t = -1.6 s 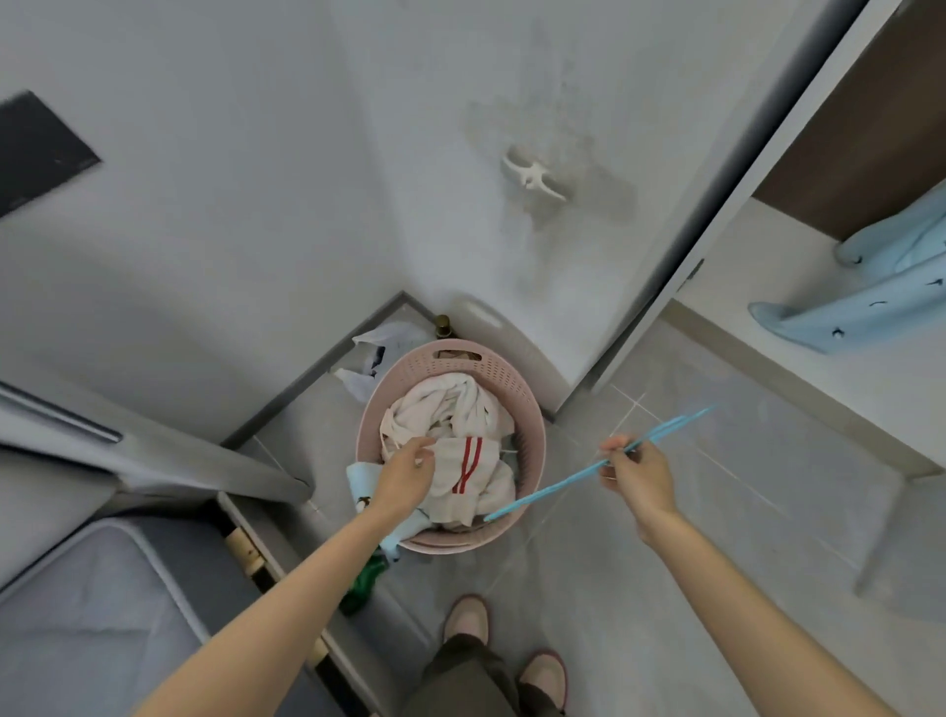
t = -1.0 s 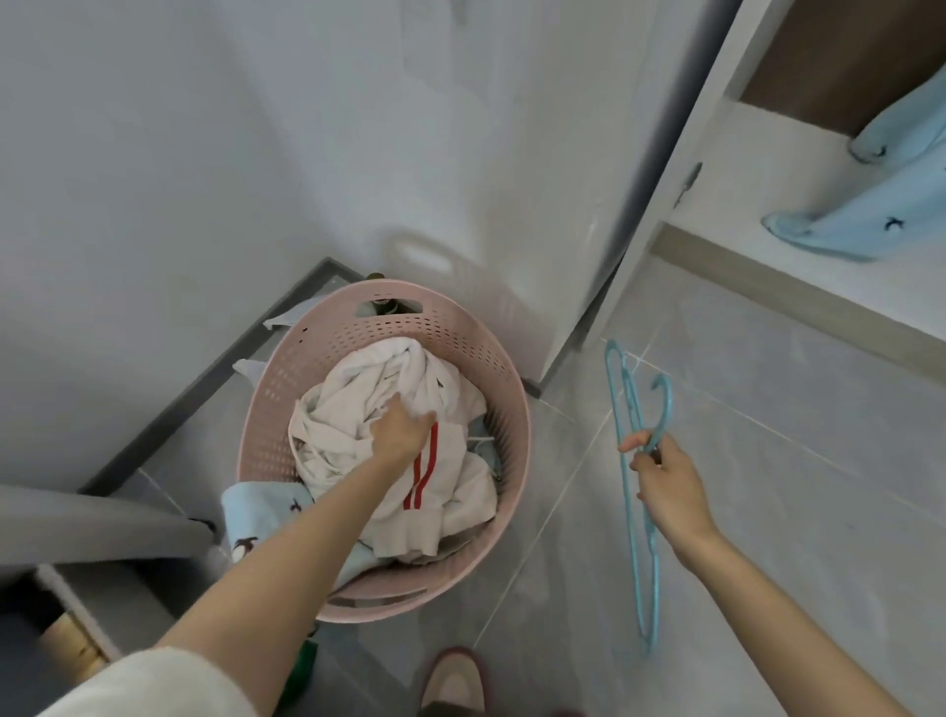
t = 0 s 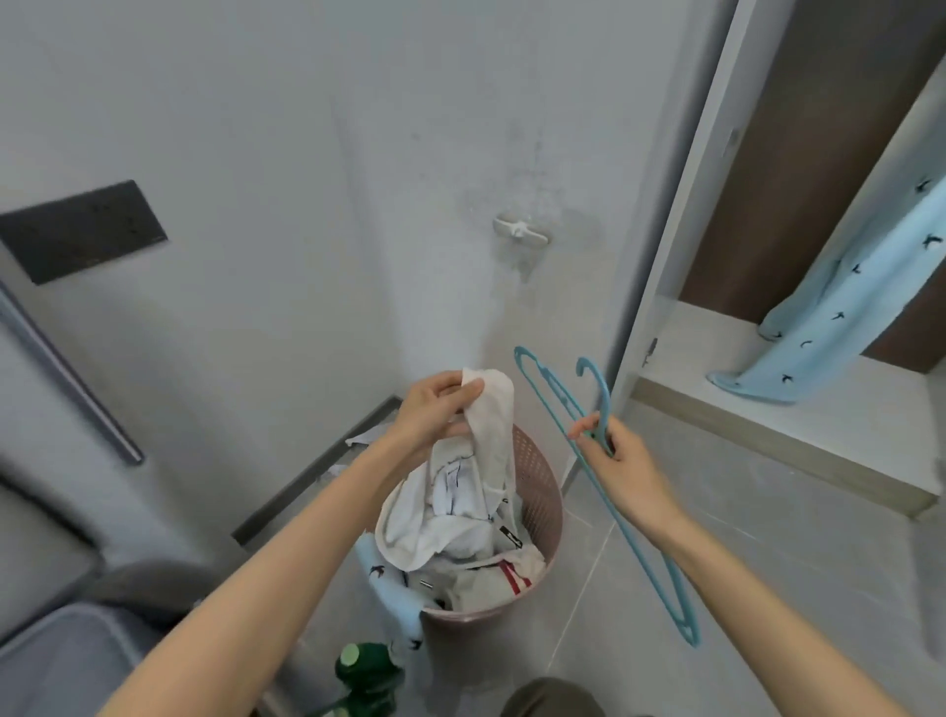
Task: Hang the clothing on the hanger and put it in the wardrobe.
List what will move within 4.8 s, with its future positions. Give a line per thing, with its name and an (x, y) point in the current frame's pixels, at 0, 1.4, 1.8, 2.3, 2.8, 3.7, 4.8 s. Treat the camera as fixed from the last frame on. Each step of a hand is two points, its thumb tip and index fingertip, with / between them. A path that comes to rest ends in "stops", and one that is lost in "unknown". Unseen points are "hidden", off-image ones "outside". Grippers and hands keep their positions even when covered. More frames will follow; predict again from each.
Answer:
light blue plastic hanger: (603, 480) (517, 451) (568, 473) (540, 488) (610, 291) (654, 469) (610, 594)
white hoodie with red stripes: (461, 503) (420, 534) (421, 521) (423, 528) (443, 412) (517, 505) (456, 552)
left hand: (479, 385)/(483, 383) (396, 541)/(407, 532) (370, 436)/(382, 441) (429, 381)/(422, 404) (412, 187)/(391, 199) (454, 450)/(469, 439) (387, 387)/(385, 407)
right hand: (573, 431)/(567, 438) (475, 376)/(494, 386) (521, 393)/(537, 403) (470, 428)/(485, 438) (559, 182)/(566, 232) (602, 369)/(597, 399) (605, 512)/(614, 574)

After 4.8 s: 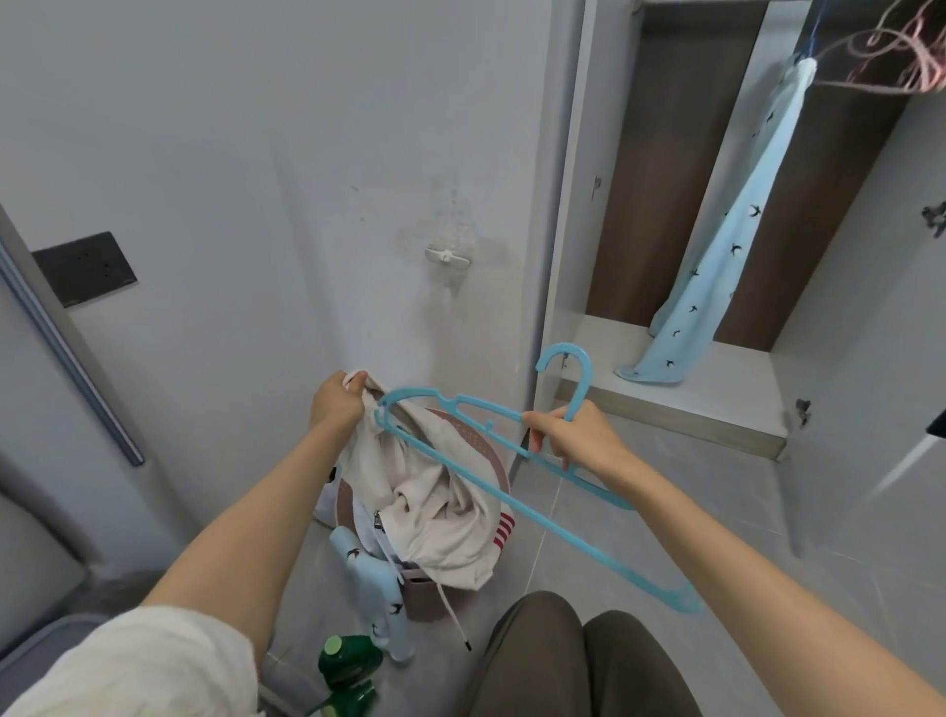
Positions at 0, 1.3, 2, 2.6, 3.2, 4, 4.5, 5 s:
light blue plastic hanger: (532, 466) (538, 440) (531, 391) (526, 359) (521, 367) (479, 410) (449, 318) (438, 325)
white hoodie with red stripes: (426, 495) (455, 439) (443, 415) (427, 432) (409, 443) (437, 466) (416, 429) (412, 433)
left hand: (359, 373)/(357, 391) (442, 352)/(447, 344) (439, 318)/(429, 311) (427, 307)/(411, 322) (392, 332)/(376, 353) (378, 387)/(357, 406) (330, 341)/(321, 363) (318, 353)/(306, 378)
right hand: (523, 416)/(533, 451) (534, 385)/(540, 425) (524, 337)/(532, 378) (545, 344)/(564, 339) (472, 551)/(446, 490) (582, 433)/(572, 407) (537, 350)/(509, 330) (522, 306)/(537, 295)

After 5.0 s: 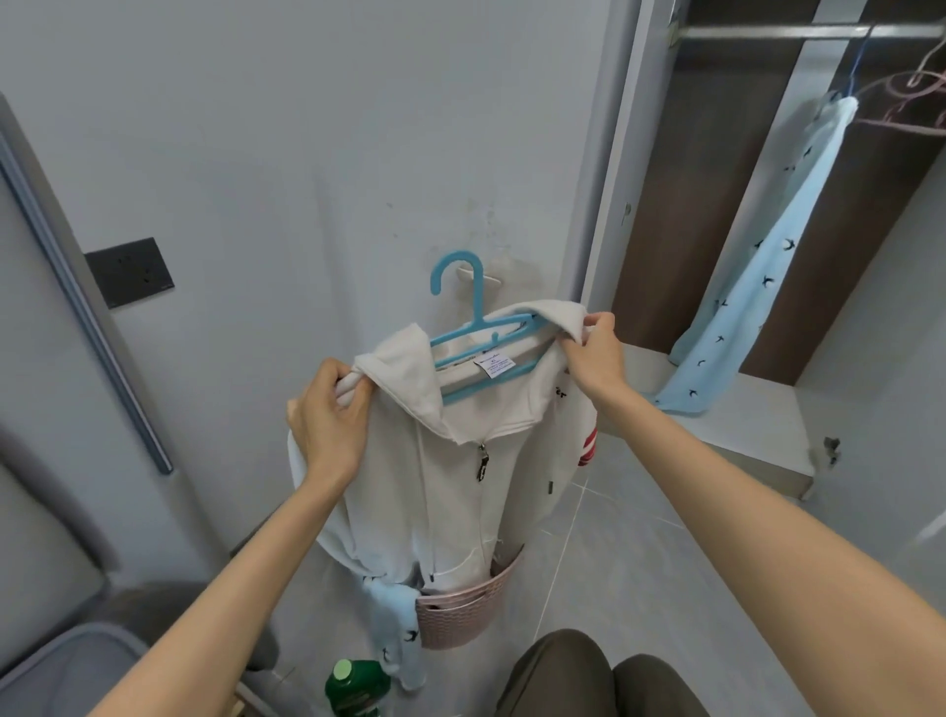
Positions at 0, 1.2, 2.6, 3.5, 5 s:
light blue plastic hanger: (482, 349) (575, 314) (631, 323) (671, 301) (669, 330)
white hoodie with red stripes: (451, 458) (540, 460) (609, 499) (647, 481) (651, 500)
left hand: (361, 372)/(349, 398) (454, 297)/(435, 327) (514, 313)/(519, 303) (576, 406)/(599, 404) (636, 357)/(630, 360)
right hand: (566, 333)/(580, 323) (659, 292)/(659, 266) (657, 303)/(672, 329) (692, 283)/(702, 294) (692, 315)/(697, 324)

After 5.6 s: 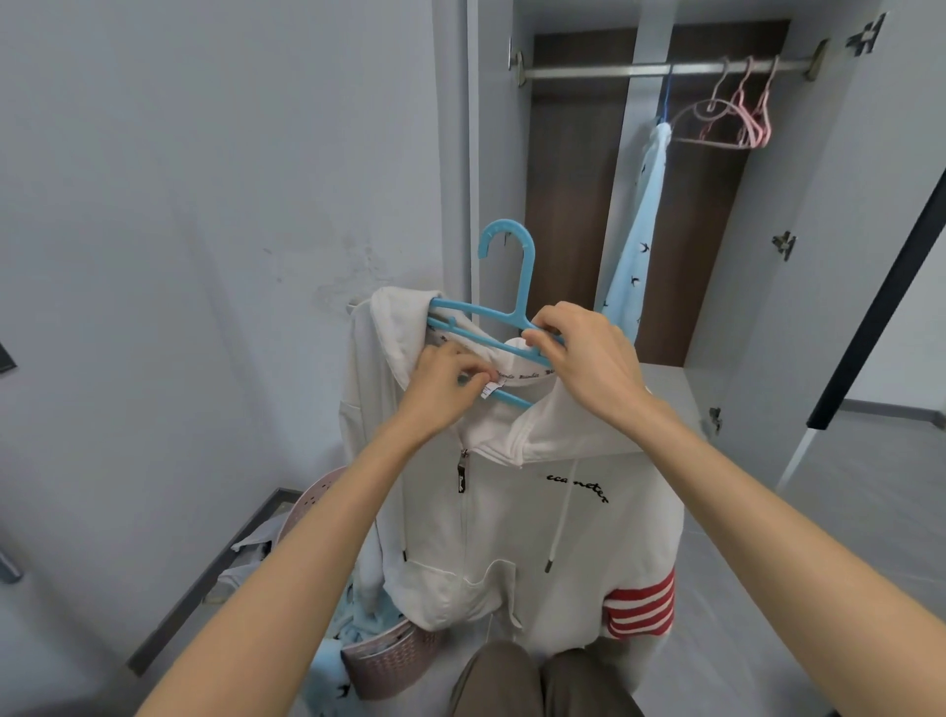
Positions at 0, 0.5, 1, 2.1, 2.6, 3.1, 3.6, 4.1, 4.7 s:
light blue plastic hanger: (507, 343) (511, 340) (572, 297) outside (724, 2) (683, 71) (644, 68) (617, 78) (619, 74)
white hoodie with red stripes: (517, 495) (517, 494) (552, 466) (736, 220) (697, 265) (651, 267) (634, 229) (605, 209) (587, 204)
left hand: (486, 374)/(497, 372) (472, 396)/(490, 369) (492, 359)/(507, 325) outside (661, 3)/(643, 18) (646, 43)/(633, 62) (602, 66)/(601, 70) (590, 80)/(588, 81) (609, 84)/(601, 85)
right hand: (524, 327)/(534, 338) (528, 320)/(537, 329) (589, 276)/(595, 283) outside outside (706, 41)/(704, 54) (649, 51)/(646, 58) (615, 70)/(612, 79) (610, 78)/(607, 80)

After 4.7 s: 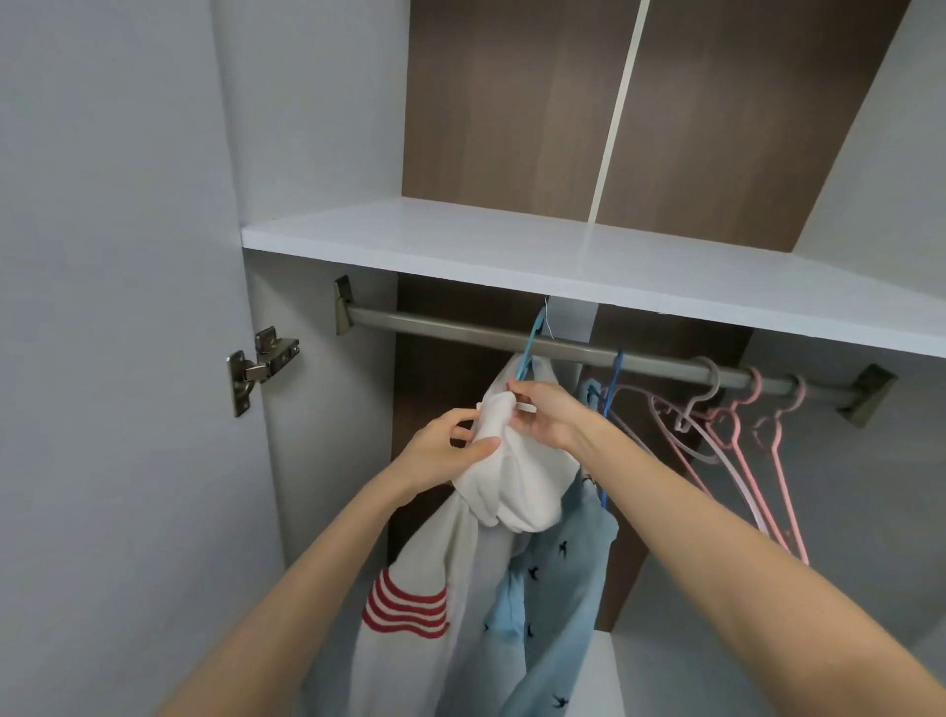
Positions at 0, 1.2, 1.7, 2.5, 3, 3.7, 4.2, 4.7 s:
light blue plastic hanger: (525, 370) (534, 389) stops
white hoodie with red stripes: (466, 540) (498, 547) stops
pale pink plastic hanger: (692, 451) (692, 451) (684, 450) (665, 455) (682, 451) (743, 653) outside outside
left hand: (497, 436)/(485, 410) (529, 443)/(530, 416) (626, 474)/(635, 451) (629, 465)/(614, 420) (625, 469)/(618, 432) (635, 601)/(630, 540) outside unknown
right hand: (505, 387)/(499, 387) (579, 423)/(573, 410) (769, 500)/(757, 478) (701, 443)/(692, 434) (741, 447)/(724, 450) (825, 686)/(811, 678) outside unknown

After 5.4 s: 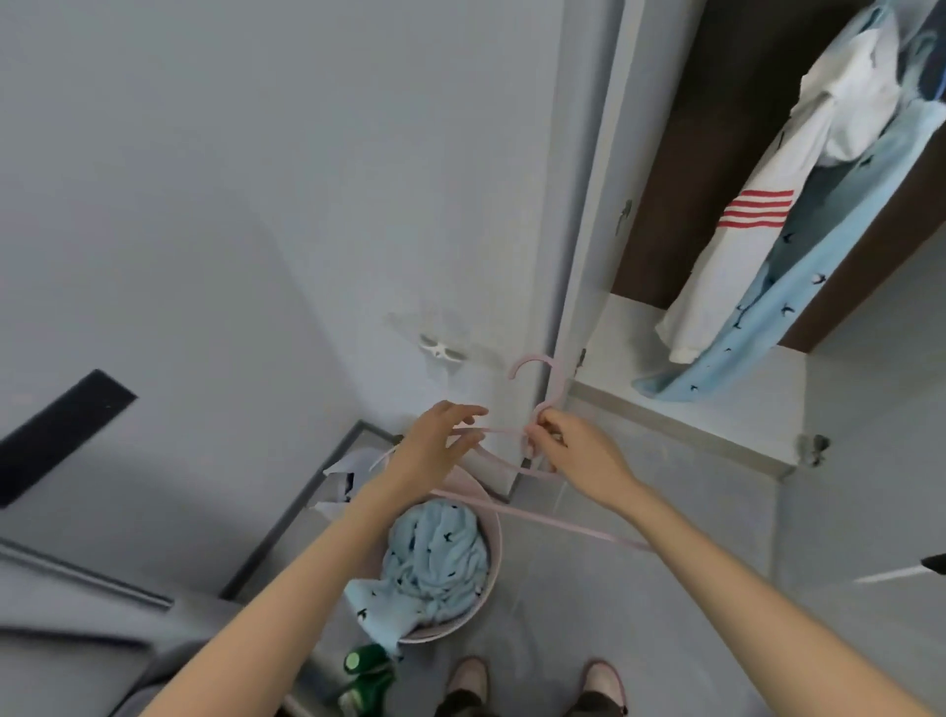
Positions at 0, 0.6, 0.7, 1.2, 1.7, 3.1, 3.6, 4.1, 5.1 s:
pale pink plastic hanger: (525, 470) (487, 516) (487, 523) (476, 552) (467, 549) (477, 578) (470, 672) (458, 664) (437, 681)
light blue bird-print pajama top: (429, 562) (429, 562) (429, 562) (429, 562) (426, 573) (389, 589) (383, 646) (378, 631) (370, 634)
left hand: (478, 430)/(486, 411) (372, 524)/(379, 509) (378, 540)/(384, 526) (402, 566)/(397, 554) (406, 571)/(399, 564) (377, 512)/(378, 518) (384, 563)/(379, 576) (363, 585)/(338, 540) (341, 575)/(357, 584)
right hand: (528, 426)/(536, 447) (498, 483)/(495, 497) (495, 493)/(491, 505) (481, 523)/(477, 532) (468, 522)/(464, 529) (473, 538)/(465, 540) (396, 637)/(433, 596) (412, 601)/(414, 587) (383, 647)/(394, 611)

